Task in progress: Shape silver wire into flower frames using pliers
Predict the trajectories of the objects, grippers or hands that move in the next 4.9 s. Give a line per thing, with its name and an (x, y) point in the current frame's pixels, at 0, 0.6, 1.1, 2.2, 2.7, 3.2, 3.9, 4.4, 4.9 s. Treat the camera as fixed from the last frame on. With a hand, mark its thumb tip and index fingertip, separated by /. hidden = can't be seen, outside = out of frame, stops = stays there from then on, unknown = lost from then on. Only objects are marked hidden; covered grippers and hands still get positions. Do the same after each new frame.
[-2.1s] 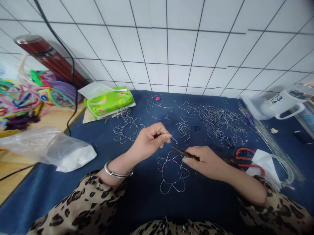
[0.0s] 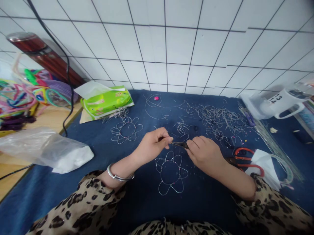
short silver wire strand: (167, 137) (167, 136) (165, 134) (165, 131) (166, 132) (160, 128) (167, 132) (168, 132) (169, 133)

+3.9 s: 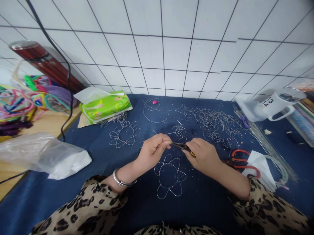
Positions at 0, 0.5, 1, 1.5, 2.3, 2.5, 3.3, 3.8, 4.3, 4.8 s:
short silver wire strand: (164, 135) (165, 135) (167, 136) (164, 136) (165, 133) (166, 136) (168, 139) (169, 143) (169, 141) (168, 140)
left hand: (169, 142)/(172, 147) (168, 143)/(172, 146) (170, 141)/(171, 148) (169, 139)/(168, 147) (168, 139)/(167, 145) (169, 141)/(168, 147) (170, 144)/(168, 150) (171, 145)/(168, 152) stops
right hand: (186, 150)/(187, 150) (187, 150)/(188, 150) (188, 150)/(190, 150) (186, 151)/(188, 151) (184, 149)/(184, 143) (184, 150)/(183, 145) (183, 153)/(183, 148) (184, 154)/(183, 150) stops

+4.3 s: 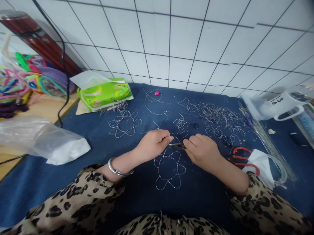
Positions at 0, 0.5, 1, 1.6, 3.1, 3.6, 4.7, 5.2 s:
needle-nose pliers with yellow-black handles: (184, 146) (184, 146) (182, 151) (183, 153) (185, 150) stops
short silver wire strand: (171, 134) (170, 133) (170, 130) (166, 126) (169, 136) stops
left hand: (172, 136)/(165, 145) (173, 137)/(167, 146) (171, 134)/(166, 143) (169, 132)/(171, 136) (170, 138)/(175, 136) stops
right hand: (186, 147)/(186, 144) (185, 148)/(186, 145) (186, 151)/(184, 148) (178, 155)/(179, 163) (181, 151)/(181, 160) stops

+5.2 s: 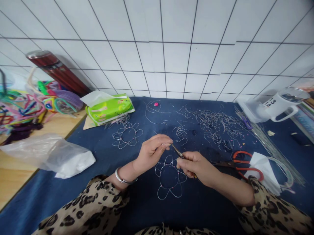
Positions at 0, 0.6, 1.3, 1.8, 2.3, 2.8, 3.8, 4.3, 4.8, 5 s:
short silver wire strand: (166, 144) (166, 145) (162, 147) (166, 141) (168, 142) (168, 144) (168, 140) (167, 137) (169, 140) (169, 141)
left hand: (167, 145)/(173, 142) (169, 146)/(174, 144) (168, 149)/(168, 154) (167, 145)/(169, 149) (167, 144)/(169, 150) (170, 147)/(169, 154) (169, 140)/(170, 143) (166, 137)/(165, 141) (170, 142)/(170, 146) (171, 143)/(169, 147)
right hand: (178, 160)/(179, 168) (176, 163)/(179, 169) (176, 169)/(182, 172) (182, 158)/(187, 160) (184, 153)/(186, 152) (186, 153)/(185, 152) (181, 155)/(186, 156) (183, 153)/(186, 154) (182, 154)/(184, 150) (183, 154)/(183, 149)

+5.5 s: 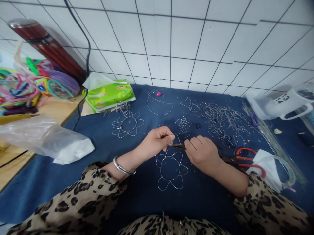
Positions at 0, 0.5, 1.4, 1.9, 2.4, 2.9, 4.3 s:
needle-nose pliers with yellow-black handles: (184, 146) (184, 148) (184, 148) (185, 149) (185, 153) stops
left hand: (174, 137)/(172, 141) (175, 138)/(172, 141) (176, 139)/(173, 142) (173, 131)/(171, 134) (173, 133)/(172, 135) (173, 133)/(172, 135) (175, 138)/(174, 140)
right hand: (187, 147)/(186, 143) (187, 148)/(186, 144) (188, 148)/(186, 146) (181, 153)/(189, 158) (180, 155)/(179, 165) (181, 154)/(179, 163) (178, 160)/(182, 165)

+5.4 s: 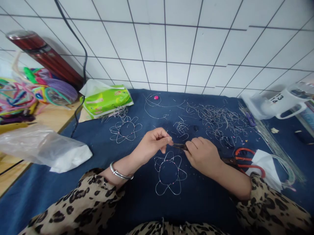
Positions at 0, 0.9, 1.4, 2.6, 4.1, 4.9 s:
needle-nose pliers with yellow-black handles: (185, 147) (185, 147) (183, 149) (185, 154) stops
left hand: (172, 138)/(170, 141) (173, 138)/(172, 145) (172, 138)/(172, 143) (170, 138)/(174, 138) (173, 141)/(176, 144) (173, 141)/(175, 143)
right hand: (187, 150)/(188, 148) (185, 149)/(188, 149) (184, 151)/(186, 152) (180, 156)/(180, 166) (178, 157)/(181, 168) (179, 155)/(184, 169)

